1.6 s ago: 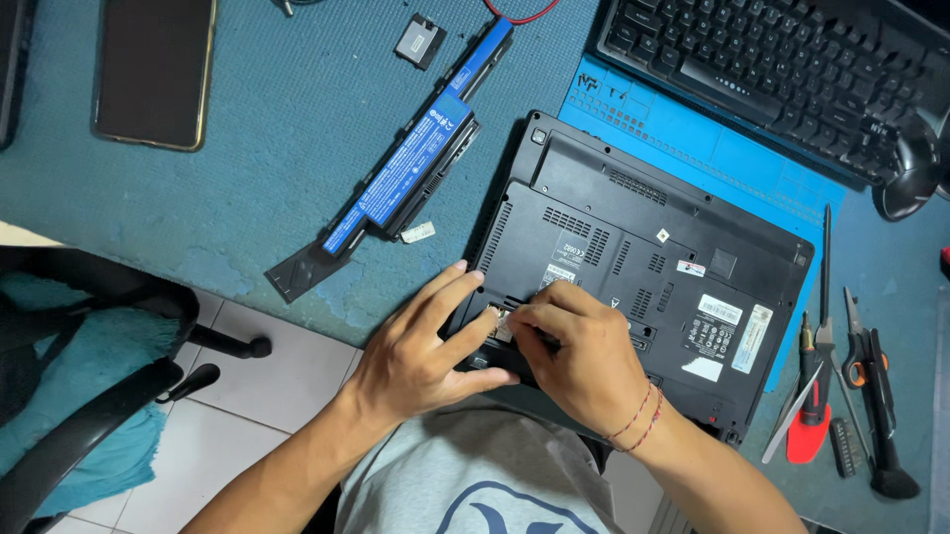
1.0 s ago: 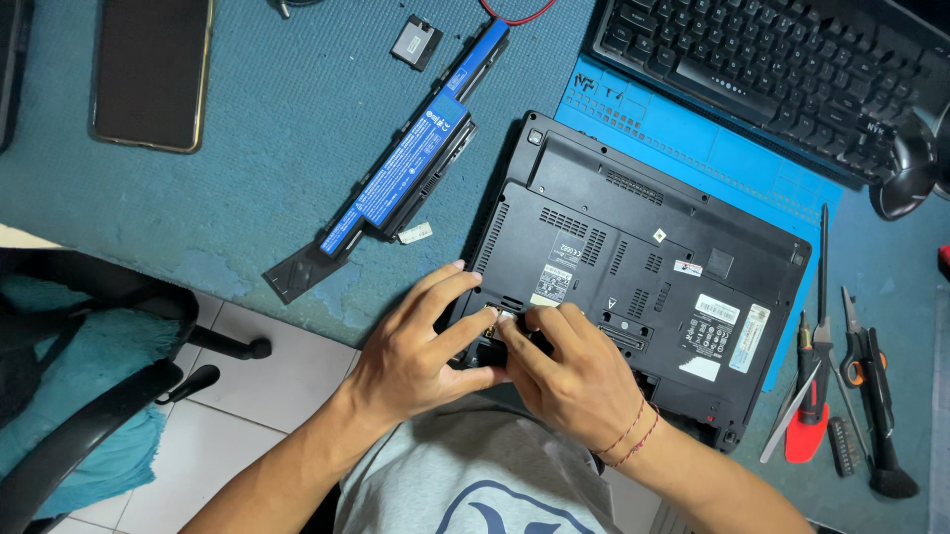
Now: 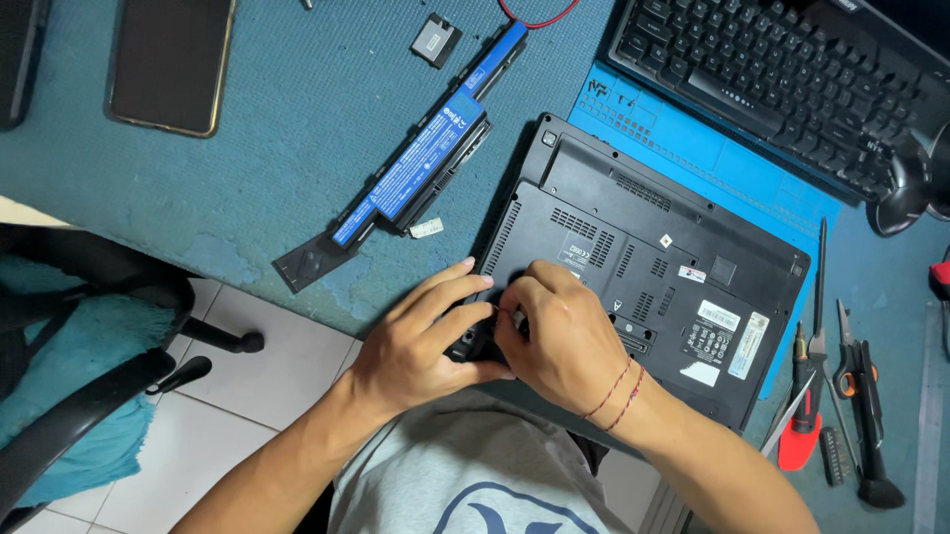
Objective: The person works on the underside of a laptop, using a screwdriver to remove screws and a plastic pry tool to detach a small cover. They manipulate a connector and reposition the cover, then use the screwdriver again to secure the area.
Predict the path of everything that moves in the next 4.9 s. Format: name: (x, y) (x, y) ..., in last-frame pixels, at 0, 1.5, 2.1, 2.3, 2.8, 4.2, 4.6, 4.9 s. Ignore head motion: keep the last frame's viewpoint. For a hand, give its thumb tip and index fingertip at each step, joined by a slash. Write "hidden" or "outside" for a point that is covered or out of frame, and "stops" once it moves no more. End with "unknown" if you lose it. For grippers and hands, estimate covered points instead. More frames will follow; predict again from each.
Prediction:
left hand: (522, 370)/(496, 318) (518, 342)/(501, 316) (516, 352)/(497, 322) stops
right hand: (506, 319)/(514, 318) (529, 354)/(514, 320) (517, 334)/(535, 336) (538, 326)/(537, 331) (524, 328)/(544, 334) (534, 321)/(529, 327) (523, 320)/(524, 327) (520, 323)/(518, 331)

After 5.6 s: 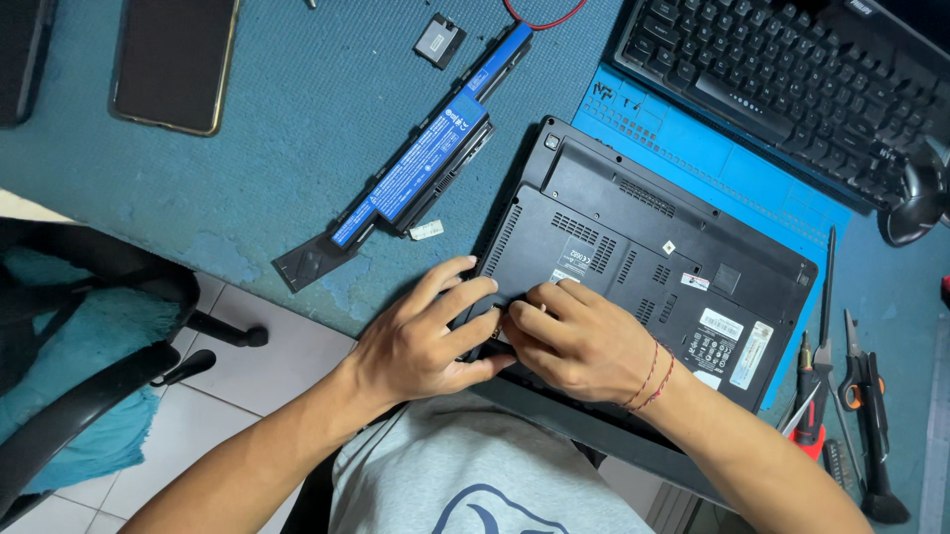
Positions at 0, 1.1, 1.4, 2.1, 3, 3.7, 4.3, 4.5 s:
left hand: (516, 357)/(500, 325) (506, 355)/(499, 325) (505, 356)/(505, 323) (509, 355)/(503, 326) (514, 358)/(502, 337) (458, 347)/(454, 277) (462, 308)/(454, 322) (456, 235)/(448, 229)
right hand: (513, 336)/(527, 349) (513, 337)/(519, 342) (511, 340)/(522, 345) (510, 344)/(524, 350) (748, 337)/(755, 317) (805, 359)/(819, 334) (729, 346)/(731, 360) (697, 333)/(699, 339)

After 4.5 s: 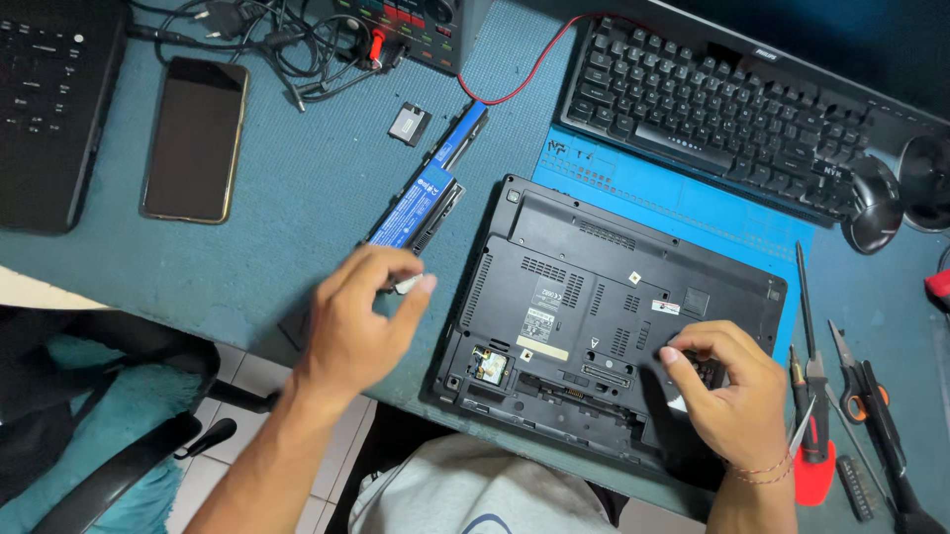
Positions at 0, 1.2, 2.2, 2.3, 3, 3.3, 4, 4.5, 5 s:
small black plastic cover: (410, 125) (393, 133) (511, 337) (527, 364) (507, 387) (503, 372) stops
left hand: (427, 287)/(421, 282) (387, 151)/(396, 136) (536, 365)/(553, 356) (520, 382)/(526, 384) (501, 401)/(511, 403) (511, 398)/(502, 370) (490, 395)/(495, 384) (485, 398)/(497, 379) (488, 398)/(507, 358)
right hand: (671, 356)/(673, 362) (456, 134)/(471, 128) (590, 373)/(589, 376) (569, 386)/(570, 385) (532, 393)/(531, 383) (528, 382)/(529, 370) (538, 369)/(536, 363) stops

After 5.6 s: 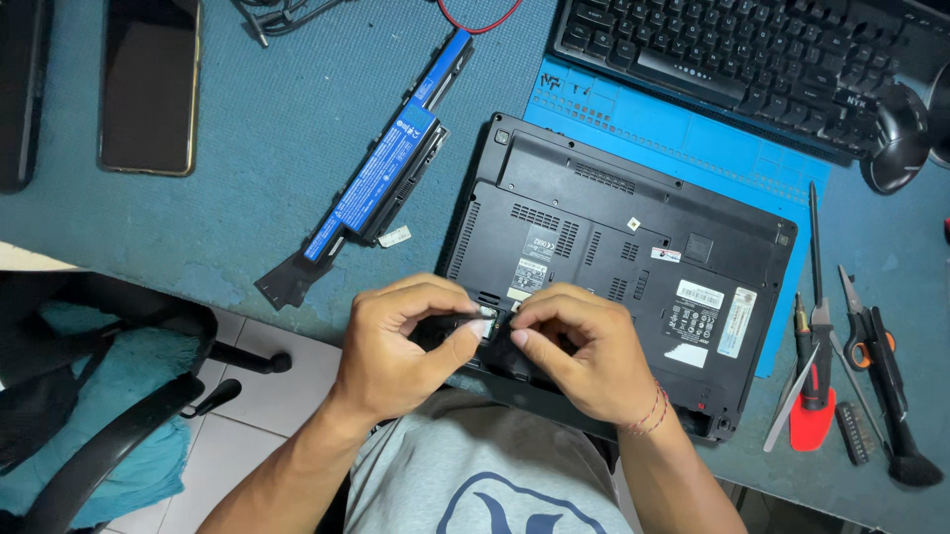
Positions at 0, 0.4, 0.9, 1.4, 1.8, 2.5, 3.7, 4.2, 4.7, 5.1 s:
small black plastic cover: (497, 329) (489, 309) (466, 326) (477, 326) (455, 304) (484, 328) stops
left hand: (483, 335)/(477, 321) (487, 325)/(477, 301) (476, 353)/(485, 314) (473, 351)/(489, 307) (453, 330)/(469, 276) (478, 336)/(504, 309) (476, 344)/(479, 315) (473, 339)/(481, 312) (460, 329)/(466, 291) (458, 325)/(468, 296)
right hand: (516, 338)/(514, 335) (505, 346)/(504, 342) (486, 353)/(491, 358) (510, 344)/(505, 345) (561, 321)/(561, 327) (544, 337)/(545, 339) (504, 350)/(506, 350) (503, 348)/(504, 346) (501, 361)/(499, 357) (517, 337)/(517, 340)

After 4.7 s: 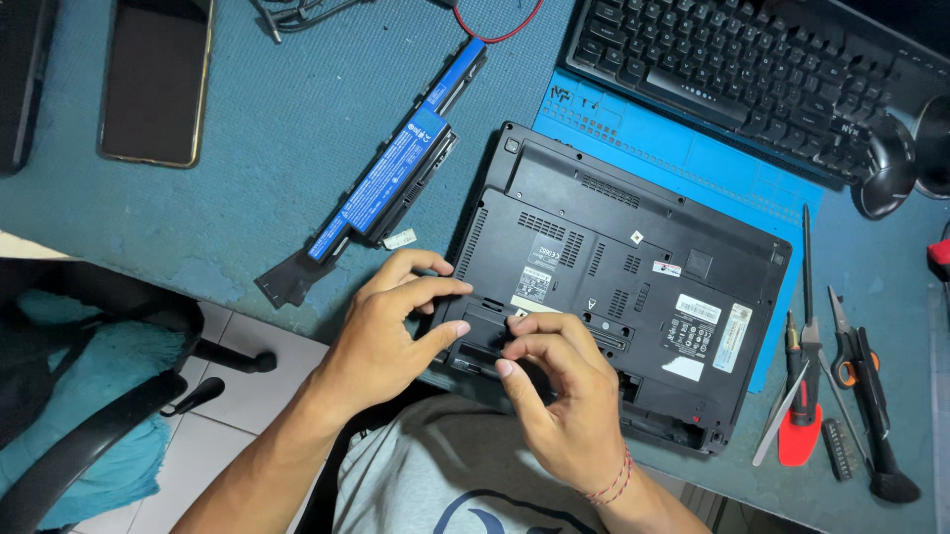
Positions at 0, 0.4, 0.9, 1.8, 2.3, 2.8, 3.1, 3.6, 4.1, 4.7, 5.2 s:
black and red screwdriver with brass tip: (796, 368) (796, 368) (796, 368) (796, 368) (796, 368) (796, 368) (796, 368) (796, 368) (829, 372) (865, 373) (674, 392)
left hand: (465, 335)/(473, 297) (463, 331)/(474, 302) (457, 333)/(468, 300) (505, 370)/(496, 362) (496, 373)/(495, 373) (485, 369)/(488, 367) (519, 379)/(522, 378) (616, 407)/(609, 411) (709, 466)/(692, 472) (717, 440)/(730, 440) (612, 381)/(621, 374)
right hand: (507, 369)/(505, 365) (523, 345)/(523, 348) (509, 339)/(505, 340) (508, 369)/(508, 372) (510, 377)/(505, 379) (528, 379)/(525, 354) (543, 393)/(537, 366) (631, 419)/(619, 396) (810, 385)/(837, 374) (845, 363)/(854, 352) (671, 401)/(658, 387)

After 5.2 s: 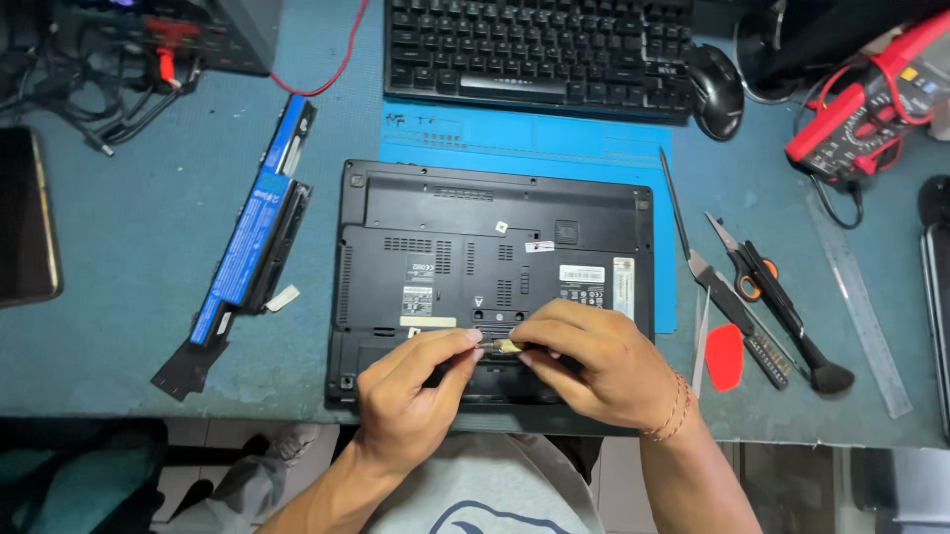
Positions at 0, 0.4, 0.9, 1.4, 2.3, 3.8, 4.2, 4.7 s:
black and red screwdriver with brass tip: (527, 349) (497, 345) (466, 337) (434, 312) (379, 356) hidden hidden hidden
left hand: (475, 356)/(473, 347) (444, 359)/(443, 355) (390, 355)/(395, 352) (415, 385)/(377, 325) (399, 376)/(373, 367) stops
right hand: (528, 358)/(514, 348) (504, 355)/(490, 349) (496, 354)/(430, 318) (427, 322)/(418, 281) (380, 376)/(354, 353) (364, 374)/(413, 345) (398, 386)/(403, 358) (410, 388)/(408, 380)

